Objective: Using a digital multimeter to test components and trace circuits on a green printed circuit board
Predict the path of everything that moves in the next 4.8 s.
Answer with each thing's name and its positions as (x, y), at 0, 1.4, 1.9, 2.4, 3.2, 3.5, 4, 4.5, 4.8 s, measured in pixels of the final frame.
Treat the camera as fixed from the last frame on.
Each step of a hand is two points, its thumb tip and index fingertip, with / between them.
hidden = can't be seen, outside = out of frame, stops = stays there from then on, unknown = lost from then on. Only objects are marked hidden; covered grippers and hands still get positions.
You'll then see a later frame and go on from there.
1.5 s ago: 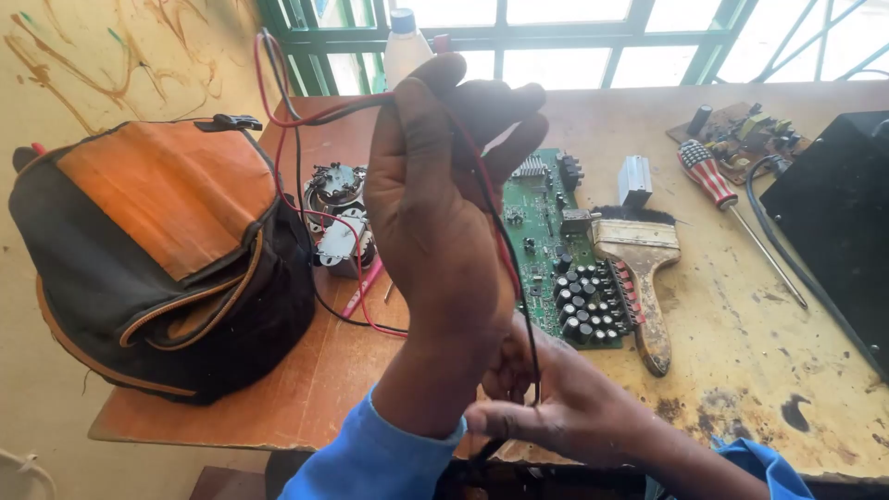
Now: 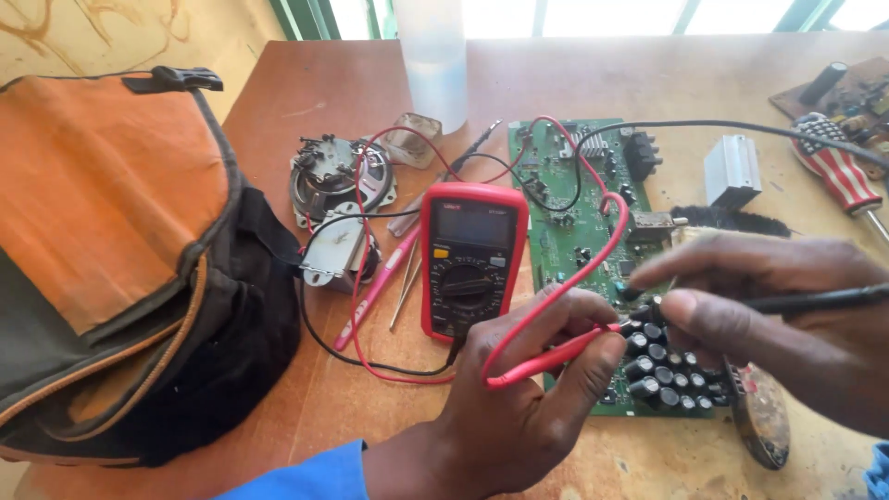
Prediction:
red test probe with lead: (553, 357) (379, 231) (531, 281) (559, 316) (579, 345) (578, 347) (573, 344) (582, 321) (585, 324)
black test probe with lead: (792, 303) (593, 237) (717, 222) (687, 242) (671, 261) (664, 266) (738, 243) (756, 227) (749, 226)
left hand: (611, 338)/(611, 327) (451, 260)/(438, 175) (620, 292)/(590, 289) (606, 327)/(583, 323) (617, 357)/(585, 355) (613, 359)/(587, 359) (617, 357)/(591, 352) (615, 334)/(609, 327) (614, 342)/(603, 334)
right hand: (671, 300)/(630, 292) (513, 258)/(530, 241) (654, 236)/(649, 233) (631, 279)/(620, 288) (621, 302)/(613, 305) (615, 308)/(602, 319) (693, 274)/(698, 307) (715, 246)/(719, 274) (708, 247)/(711, 265)

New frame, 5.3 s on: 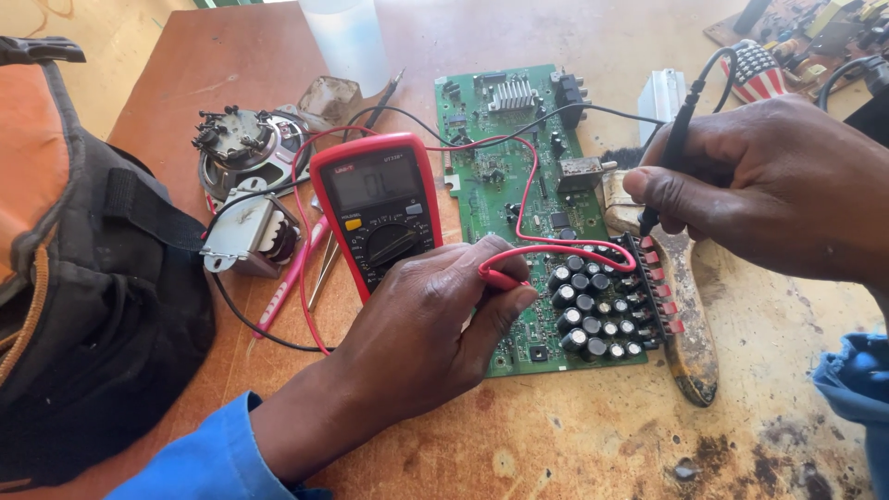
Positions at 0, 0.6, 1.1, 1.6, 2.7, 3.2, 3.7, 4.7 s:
left hand: (532, 293)/(518, 290) (527, 298)/(514, 299) (530, 305)/(513, 308) (536, 314)/(516, 319) (538, 318)/(512, 319) (538, 315)/(518, 316) stops

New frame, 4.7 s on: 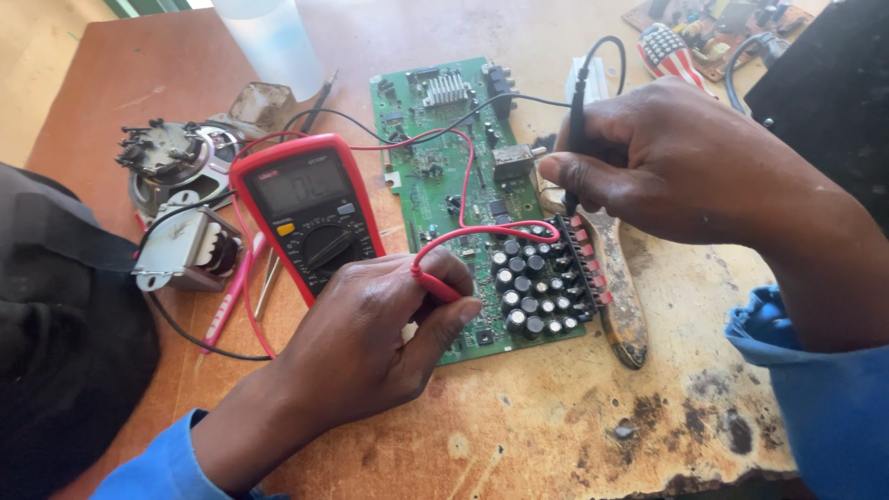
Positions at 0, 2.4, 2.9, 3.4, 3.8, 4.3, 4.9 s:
red test probe with lead: (439, 287) (437, 260) (419, 274) (426, 286) (431, 309) (433, 310) (399, 285)
black test probe with lead: (575, 139) hidden hidden (590, 196) (597, 146) stops
left hand: (474, 306)/(456, 307) (447, 289)/(440, 267) (431, 294)/(422, 279) (459, 289)/(451, 283) (464, 311)/(458, 301) (468, 314)/(456, 317) (437, 285)/(433, 287)

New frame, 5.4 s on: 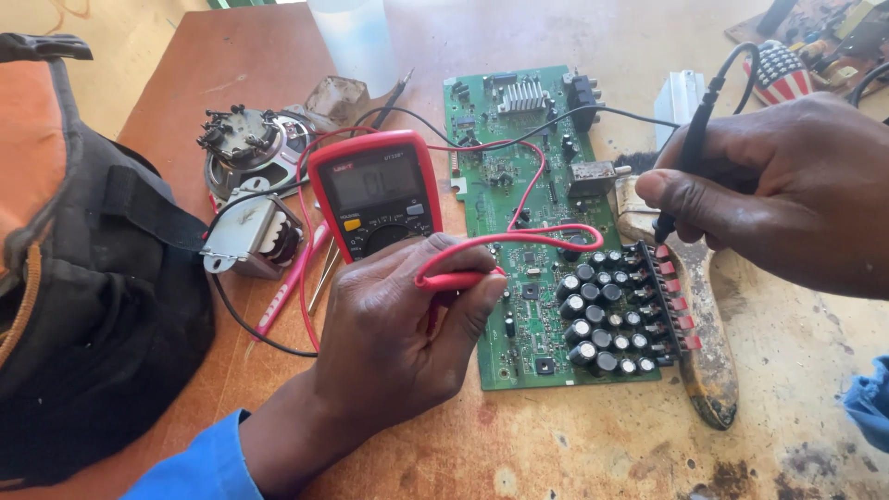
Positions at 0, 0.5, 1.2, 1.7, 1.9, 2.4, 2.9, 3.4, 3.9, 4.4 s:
red test probe with lead: (456, 281) (437, 255) (458, 257) (483, 285) (488, 283) (492, 281) (531, 266) (529, 271) (525, 274) (520, 275)
black test probe with lead: (688, 158) (696, 128) (641, 165) (647, 167) (654, 159) (630, 157) (630, 155) (636, 151) (625, 155) (613, 157)
left hand: (500, 281)/(492, 272) (477, 265)/(472, 276) (498, 273)/(483, 278) (515, 300)/(501, 303) (522, 296)/(504, 299) (521, 300)/(509, 293) (539, 294)/(510, 300) (542, 297)/(509, 300) (546, 303)/(506, 306) (551, 303)/(523, 301)
right hand: (648, 187)/(656, 207) (640, 148)/(645, 182) (601, 186)/(598, 208) (599, 196)/(595, 218) (596, 189)/(591, 219) (586, 186)/(585, 202) (589, 186)/(616, 212) (594, 186)/(589, 196) (598, 202)/(581, 190) (586, 199)/(584, 198)

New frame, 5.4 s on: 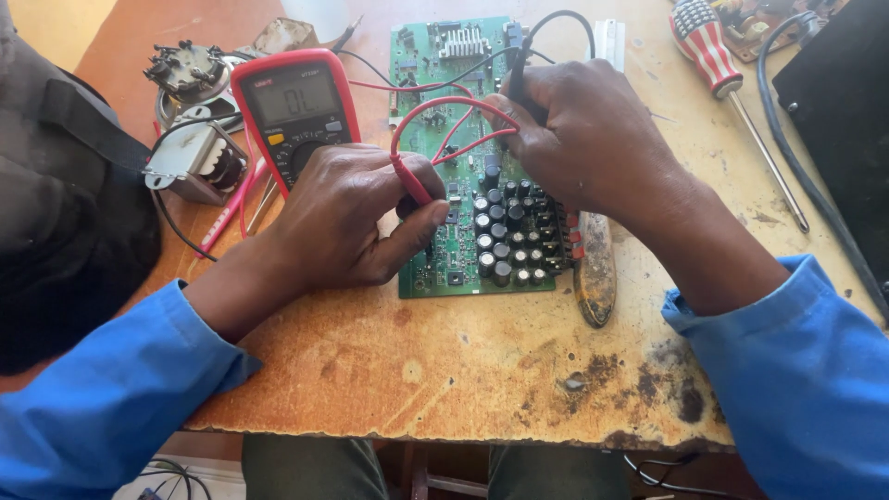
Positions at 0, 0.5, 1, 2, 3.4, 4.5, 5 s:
red test probe with lead: (414, 186) (415, 182) (377, 141) (389, 148) (399, 171) (402, 200) (407, 203)
black test probe with lead: (515, 86) (532, 80) (531, 84) (538, 110) (541, 112) (531, 116) (531, 113)
left hand: (444, 210)/(431, 208) (442, 195)/(425, 197) (419, 150)/(408, 148) (415, 171)/(400, 161) (424, 190)/(411, 186) (426, 222)/(409, 222) (431, 229)/(417, 229)
right hand: (490, 112)/(522, 127) (494, 101)/(502, 128) (496, 98)/(505, 130) (494, 124)/(493, 123) (496, 123)/(492, 125) (499, 136)/(488, 129) (487, 118)/(487, 127)

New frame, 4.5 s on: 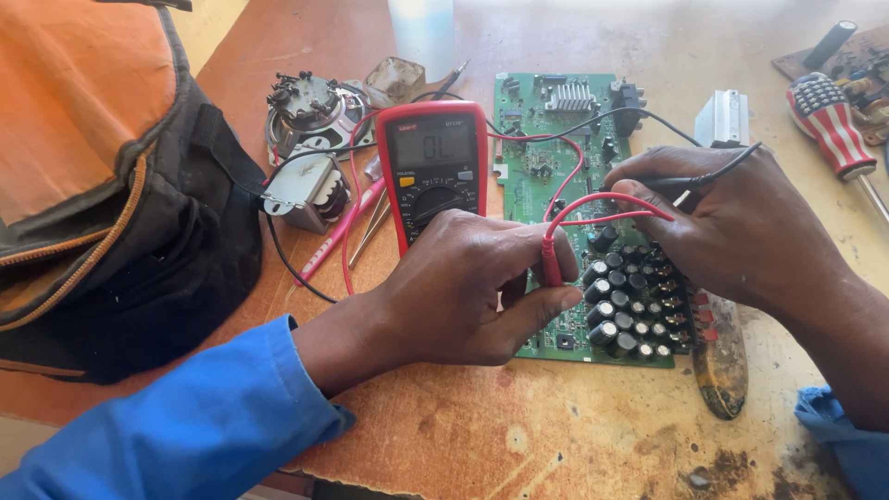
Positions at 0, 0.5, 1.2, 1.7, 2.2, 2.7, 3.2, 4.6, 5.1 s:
right hand: (625, 201)/(609, 191) (619, 183)/(609, 189) stops

